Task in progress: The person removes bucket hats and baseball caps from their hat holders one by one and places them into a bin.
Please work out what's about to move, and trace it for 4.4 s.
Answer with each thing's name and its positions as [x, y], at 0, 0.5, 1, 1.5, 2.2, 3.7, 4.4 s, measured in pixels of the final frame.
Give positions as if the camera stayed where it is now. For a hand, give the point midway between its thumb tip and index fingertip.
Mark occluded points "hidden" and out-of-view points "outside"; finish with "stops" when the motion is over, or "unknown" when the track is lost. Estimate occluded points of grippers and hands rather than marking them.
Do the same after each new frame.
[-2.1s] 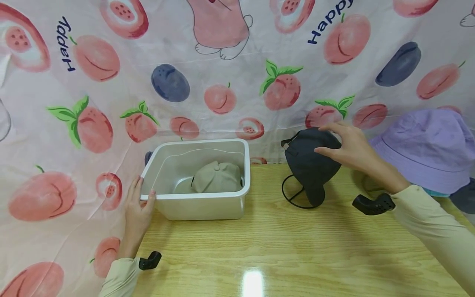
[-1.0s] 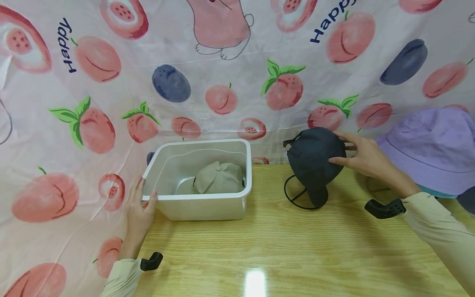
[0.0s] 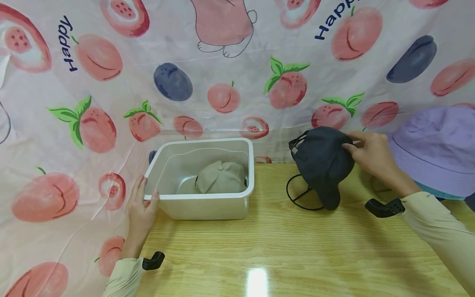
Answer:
black baseball cap: [324, 161] [327, 158] [329, 153] [331, 152] [333, 144] [289, 110] [255, 106]
right hand: [343, 139] [347, 131] [351, 125] [355, 121] [357, 103] [314, 56] [276, 53]

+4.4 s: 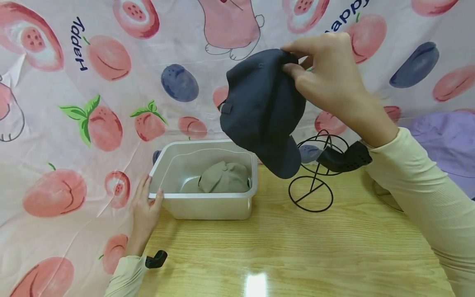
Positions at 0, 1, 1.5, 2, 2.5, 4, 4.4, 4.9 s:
black baseball cap: [263, 107] [220, 118] [209, 135] [207, 152] [204, 167] [201, 174] [208, 175] [208, 175]
right hand: [284, 56] [236, 77] [217, 96] [208, 117] [198, 135] [194, 160] [206, 166] [209, 167]

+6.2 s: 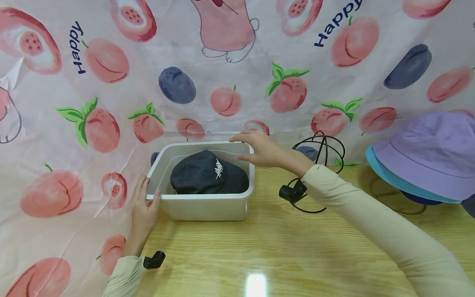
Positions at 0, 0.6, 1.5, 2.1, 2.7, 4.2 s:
right hand: [234, 151] [247, 147] [288, 138] [304, 134] [325, 131] [380, 125]

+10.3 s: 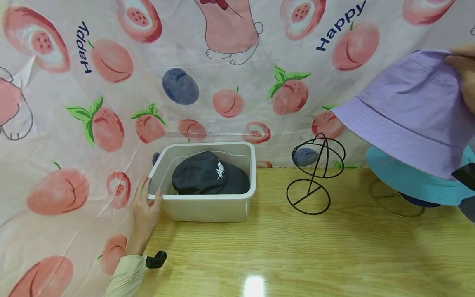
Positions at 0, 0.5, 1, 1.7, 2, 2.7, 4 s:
purple bucket hat: hidden [390, 114] [374, 113] [345, 117] [331, 121] [302, 125] [247, 134]

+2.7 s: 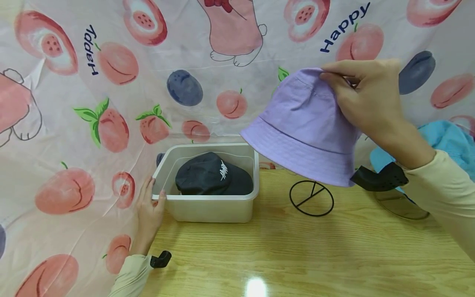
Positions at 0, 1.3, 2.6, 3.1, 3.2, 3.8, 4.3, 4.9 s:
purple bucket hat: [306, 126] [251, 135] [213, 147] [209, 154] [209, 154] [210, 168] stops
right hand: [322, 70] [260, 83] [219, 108] [219, 119] [219, 121] [214, 141] [213, 158] [213, 162]

